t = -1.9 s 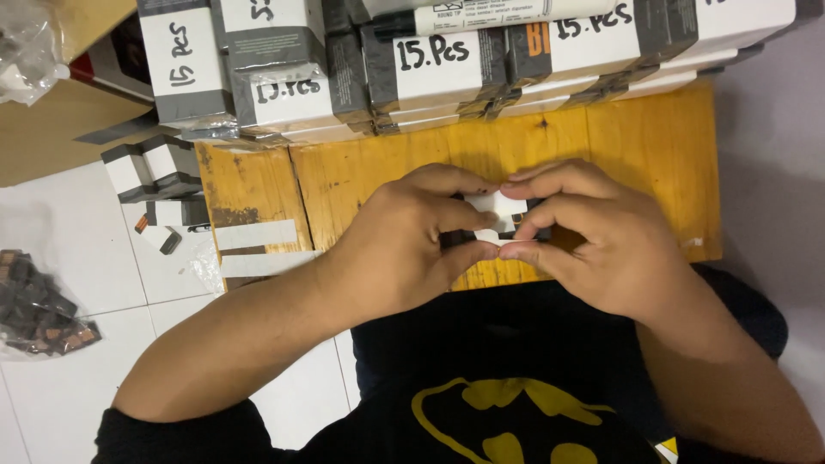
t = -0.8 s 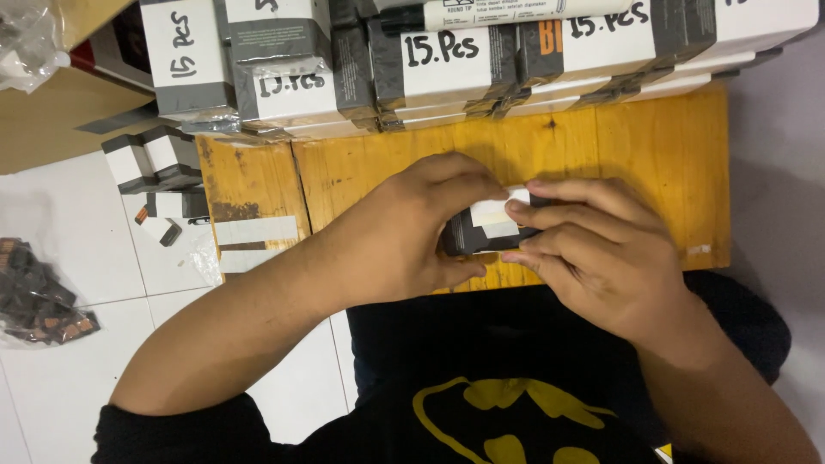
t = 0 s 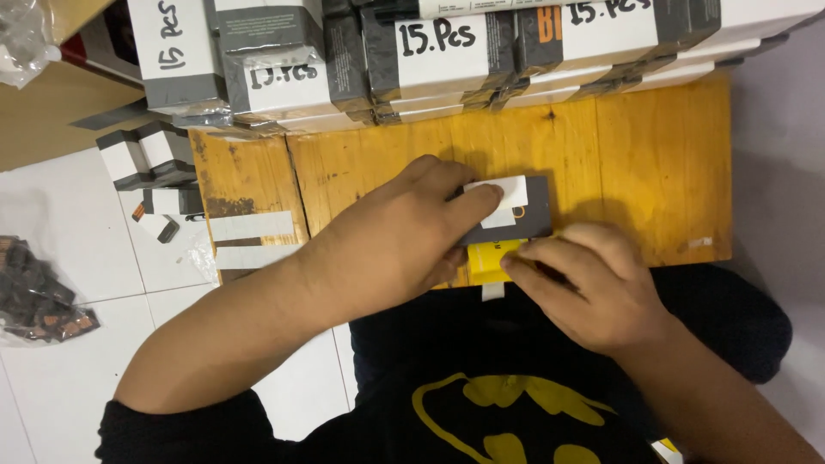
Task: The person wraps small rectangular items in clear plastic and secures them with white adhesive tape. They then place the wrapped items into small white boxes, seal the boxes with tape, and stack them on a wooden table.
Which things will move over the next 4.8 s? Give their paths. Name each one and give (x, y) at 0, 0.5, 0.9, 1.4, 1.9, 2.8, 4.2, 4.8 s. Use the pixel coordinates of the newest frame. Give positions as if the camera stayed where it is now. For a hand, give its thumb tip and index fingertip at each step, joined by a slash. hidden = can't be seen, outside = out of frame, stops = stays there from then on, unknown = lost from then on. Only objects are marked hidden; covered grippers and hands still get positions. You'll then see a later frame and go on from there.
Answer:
white and yellow paper band: (498, 232) (494, 234) (491, 237) (493, 236) (492, 221) (497, 213) (493, 202) (493, 207)
left hand: (453, 252)/(491, 201) (450, 241)/(484, 208) (454, 251)/(492, 202) (448, 242)/(479, 221) (459, 247)/(485, 225) (497, 251)/(502, 242) (503, 231)/(475, 198) (498, 190)/(479, 178)
right hand: (511, 260)/(507, 257) (508, 268)/(508, 271) (507, 256)/(504, 257) (502, 256)/(505, 260) (504, 232)/(514, 260) (501, 241)/(512, 231) (501, 228)/(515, 186) (500, 222)/(510, 185)

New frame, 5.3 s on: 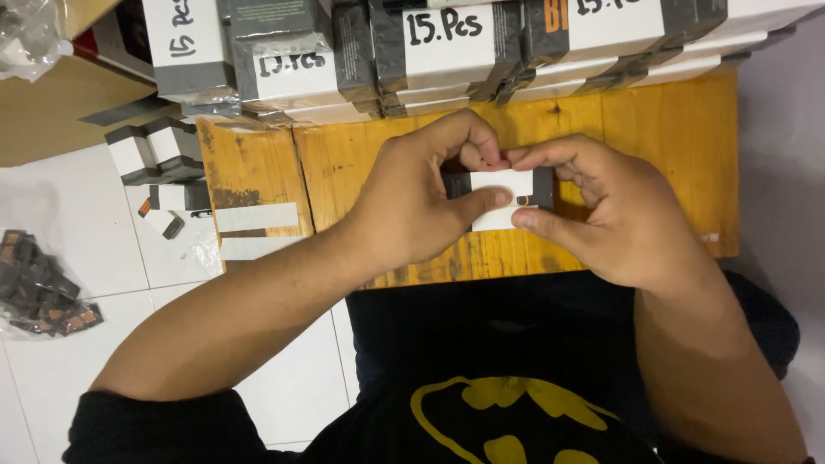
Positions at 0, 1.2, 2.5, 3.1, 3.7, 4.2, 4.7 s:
stack of flat dark gray cartons: (500, 195) (535, 190) (518, 192) (526, 186) (528, 181) (537, 188) (533, 200)
white and yellow paper band: (501, 197) (516, 193) (505, 219) (524, 179) (528, 178) (537, 186) (532, 194)
left hand: (512, 198)/(497, 167) (547, 232)/(547, 141) (507, 224)/(535, 154) (510, 210)/(531, 157) (508, 208)/(527, 153) (515, 214)/(543, 163) (522, 210)/(538, 170)
right hand: (515, 222)/(520, 163) (530, 230)/(576, 145) (526, 251)/(605, 143) (553, 198)/(560, 139) (562, 215)/(570, 142) (566, 207)/(576, 163) (559, 197)/(553, 164)

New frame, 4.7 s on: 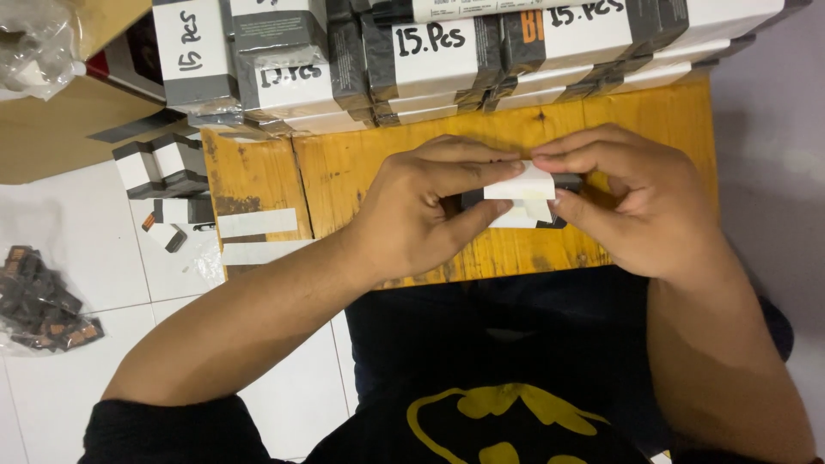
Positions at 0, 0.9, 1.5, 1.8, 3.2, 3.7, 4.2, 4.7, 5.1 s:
stack of flat dark gray cartons: (521, 197) (509, 187) (512, 192) (513, 194) (517, 183) (520, 180) (504, 171) (494, 165) (495, 169)
white and yellow paper band: (520, 192) (510, 190) (510, 192) (508, 197) (525, 183) (525, 183) (497, 172) stops
left hand: (510, 207)/(523, 167) (507, 172)/(517, 152) (505, 171)/(519, 161) (512, 183)/(525, 159) (494, 203)/(496, 190) (491, 200)/(516, 138) (491, 205)/(487, 158) (487, 202)/(480, 153) (482, 206)/(483, 154)
right hand: (546, 195)/(539, 164) (518, 162)/(522, 153) (503, 223)/(525, 167) (505, 202)/(521, 169) (546, 191)/(534, 151) (563, 200)/(580, 155) (477, 165)/(592, 121) (467, 163)/(582, 93) (457, 208)/(581, 95)

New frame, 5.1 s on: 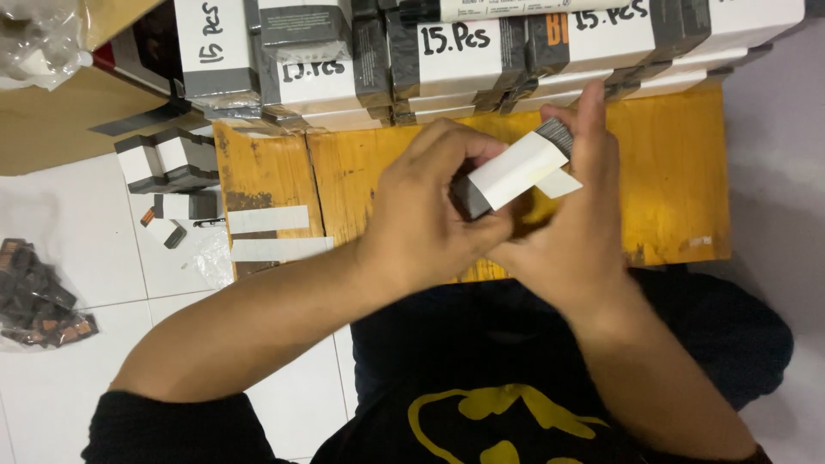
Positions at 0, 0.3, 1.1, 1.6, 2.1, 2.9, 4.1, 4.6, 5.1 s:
stack of flat dark gray cartons: (513, 170) (521, 216) (530, 181) (537, 185) (540, 217) (542, 256) (533, 215) (529, 223) (550, 189)
white and yellow paper band: (517, 170) (536, 219) (559, 164) (552, 139) (543, 141) (532, 169) (557, 215) (549, 232) (555, 197)
left hand: (498, 207)/(502, 155) (501, 229)/(535, 186) (523, 208)/(515, 161) (525, 213)/(517, 178) (517, 239)/(534, 198) (523, 282)/(545, 231) (519, 243)/(533, 193) (519, 247)/(518, 214) (528, 221)/(523, 209)
right hand: (470, 209)/(606, 98) (563, 209)/(550, 158) (544, 155)/(551, 151) (556, 144)/(571, 146) (544, 130)/(584, 160) (530, 142)/(534, 158) (591, 195)/(554, 197) (574, 211)/(556, 210) (625, 223)/(602, 215)

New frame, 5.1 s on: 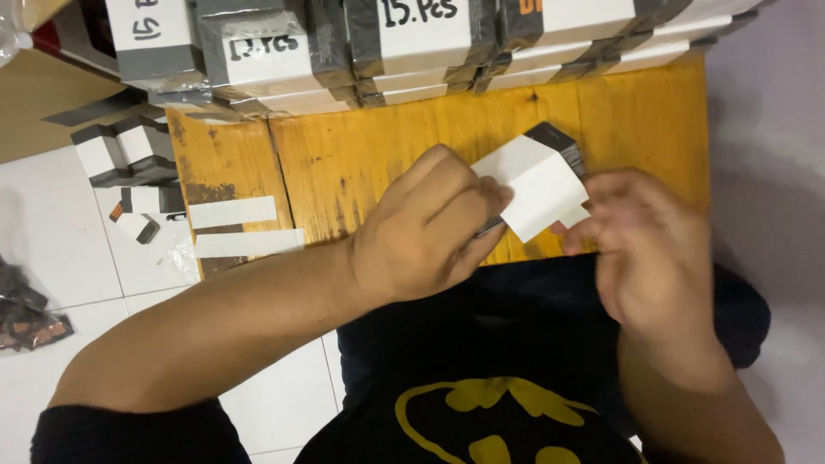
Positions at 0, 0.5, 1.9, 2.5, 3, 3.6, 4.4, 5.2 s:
stack of flat dark gray cartons: (526, 178) (521, 159) (508, 176) (515, 167) (524, 173) (518, 181) (516, 180) (510, 175)
white and yellow paper band: (531, 186) (513, 171) (516, 175) (523, 168) (521, 170) (516, 179) stops
left hand: (505, 212)/(498, 199) (488, 203)/(478, 202) (501, 218)/(514, 151) (503, 202)/(506, 192) (504, 199)/(499, 190) (514, 223)/(522, 184) (514, 205)/(504, 197) (515, 193)/(504, 156)
right hand: (605, 210)/(582, 202) (528, 192)/(522, 153) (498, 218)/(520, 206) (506, 207)/(516, 187) (521, 210)/(535, 188) (520, 202)/(532, 196) (514, 203)/(532, 193) (516, 198)/(526, 144)

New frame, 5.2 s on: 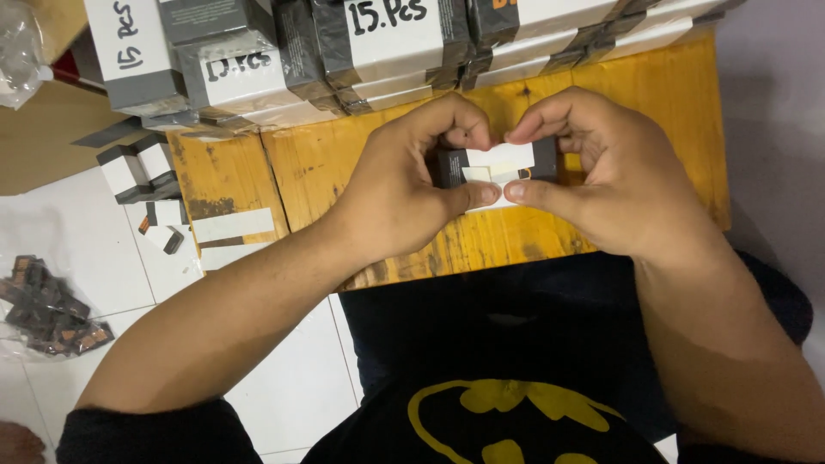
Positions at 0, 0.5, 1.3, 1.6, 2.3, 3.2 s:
stack of flat dark gray cartons: (498, 173) (500, 172) (502, 172) (499, 172) (510, 140) (491, 167)
white and yellow paper band: (498, 174) (499, 176) (501, 175) (501, 174) (485, 149) (525, 192)
left hand: (502, 191)/(485, 154) (493, 162)/(490, 149) (495, 159)/(489, 152) (507, 185)/(502, 139) (506, 199)/(483, 106) (455, 225)/(497, 99)
right hand: (507, 195)/(514, 138) (506, 195)/(515, 141) (507, 193)/(515, 140) (507, 188)/(516, 141) (554, 211)/(593, 96) (485, 251)/(528, 137)

